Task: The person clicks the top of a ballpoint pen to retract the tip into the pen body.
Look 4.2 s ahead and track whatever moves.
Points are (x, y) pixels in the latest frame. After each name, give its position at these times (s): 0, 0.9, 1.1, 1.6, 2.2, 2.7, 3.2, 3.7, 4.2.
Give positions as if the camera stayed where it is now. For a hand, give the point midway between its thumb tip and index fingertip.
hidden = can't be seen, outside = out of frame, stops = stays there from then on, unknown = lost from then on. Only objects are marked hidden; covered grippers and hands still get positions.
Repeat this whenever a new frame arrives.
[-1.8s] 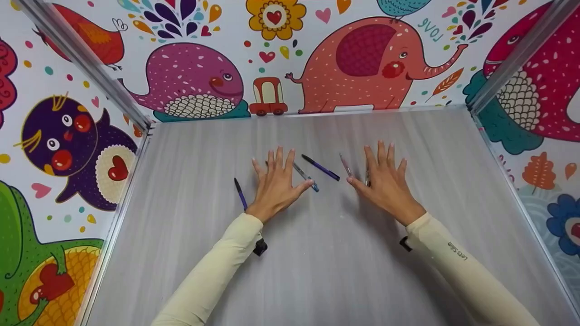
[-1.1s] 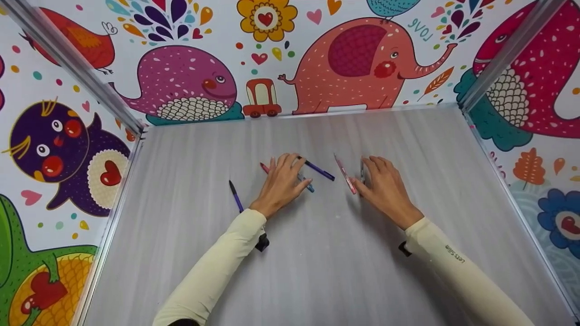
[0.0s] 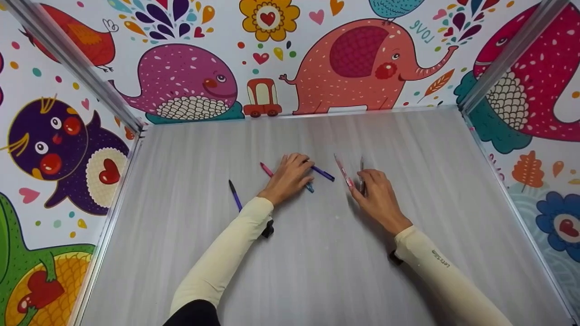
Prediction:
purple pen with black grip: (316, 169) (316, 169) (316, 169) (317, 169) (318, 169) (325, 176) (328, 182) (331, 184) (333, 187)
left hand: (314, 175) (316, 173) (315, 172) (313, 170) (313, 170) (318, 178) (318, 184) (323, 191) (329, 198)
right hand: (354, 186) (352, 189) (352, 189) (343, 185) (342, 184) (342, 185) (340, 190) (343, 186) (339, 181)

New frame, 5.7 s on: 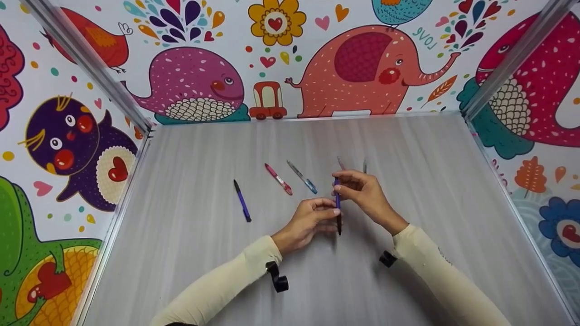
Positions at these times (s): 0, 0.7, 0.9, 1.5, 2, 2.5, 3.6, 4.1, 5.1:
purple pen with black grip: (338, 205) (336, 202) (337, 203) (334, 201) (333, 200) (332, 200) (332, 211) (333, 213) (343, 215)
left hand: (339, 213) (337, 211) (337, 211) (333, 210) (329, 211) (326, 209) (325, 216) (325, 219) (331, 220)
right hand: (333, 187) (332, 188) (333, 188) (340, 185) (341, 194) (344, 202) (347, 216) (350, 219) (360, 220)

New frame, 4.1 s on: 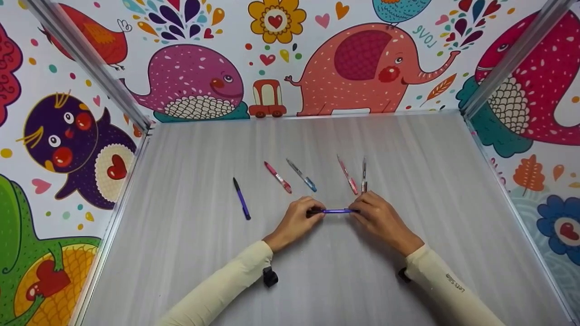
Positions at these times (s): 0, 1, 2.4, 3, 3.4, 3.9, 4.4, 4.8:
purple pen with black grip: (333, 211) (343, 213) (355, 208) stops
left hand: (325, 217) (331, 218) (344, 200) (349, 186) (352, 177) (360, 171) stops
right hand: (350, 217) (360, 218) (372, 214) (372, 203) (370, 200) (367, 200) (369, 203) (371, 204)

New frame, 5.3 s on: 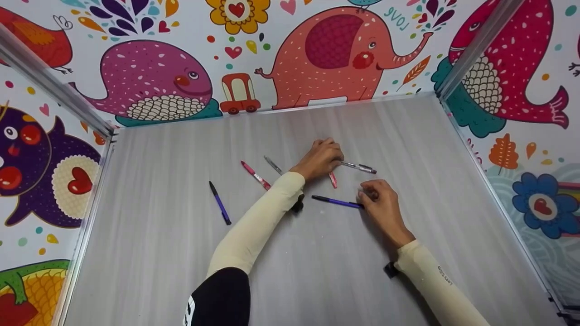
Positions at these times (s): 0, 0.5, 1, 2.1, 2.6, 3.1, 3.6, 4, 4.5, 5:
clear silver and black pen: (355, 166) (351, 166) (347, 174) (334, 181) (332, 188) (331, 194) (330, 211) (330, 213) (330, 214) (324, 208)
left hand: (342, 166) (338, 168) (330, 178) (318, 190) (320, 197) (325, 210) (332, 227) (334, 230) (334, 230) (327, 224)
right hand: (360, 194) (363, 190) (363, 186) (352, 181) (348, 180) (339, 183) (329, 190) (327, 192) (328, 190) (321, 192)

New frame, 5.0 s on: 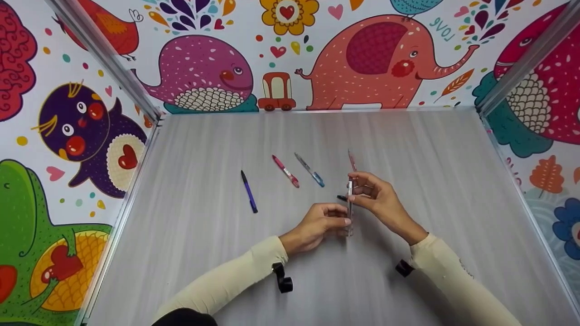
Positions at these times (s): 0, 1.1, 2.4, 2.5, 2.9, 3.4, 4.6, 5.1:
clear silver and black pen: (350, 206) (347, 204) (349, 197) (349, 198) (351, 204) (346, 210) (372, 203) (383, 196)
left hand: (351, 223) (349, 221) (340, 213) (338, 212) (334, 211) (333, 212) (327, 215) (319, 215)
right hand: (348, 191) (344, 191) (352, 188) (352, 191) (350, 207) (353, 218) (378, 211) (391, 205)

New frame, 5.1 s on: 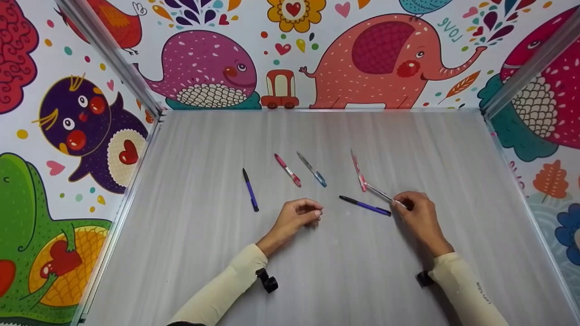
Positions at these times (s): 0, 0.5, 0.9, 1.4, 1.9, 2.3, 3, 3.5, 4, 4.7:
purple pen with black grip: (250, 189) (250, 189) (250, 189) (250, 189) (250, 189) (250, 189) (252, 189) (257, 184) (263, 182) (268, 183)
left hand: (321, 215) (309, 210) (294, 201) (274, 192) (261, 185) (253, 183) (249, 181) (248, 182) (251, 185) (256, 187)
right hand: (393, 207) (398, 207) (398, 205) (399, 203) (390, 205) (383, 208) (365, 212) (353, 216) (343, 219) (336, 219)

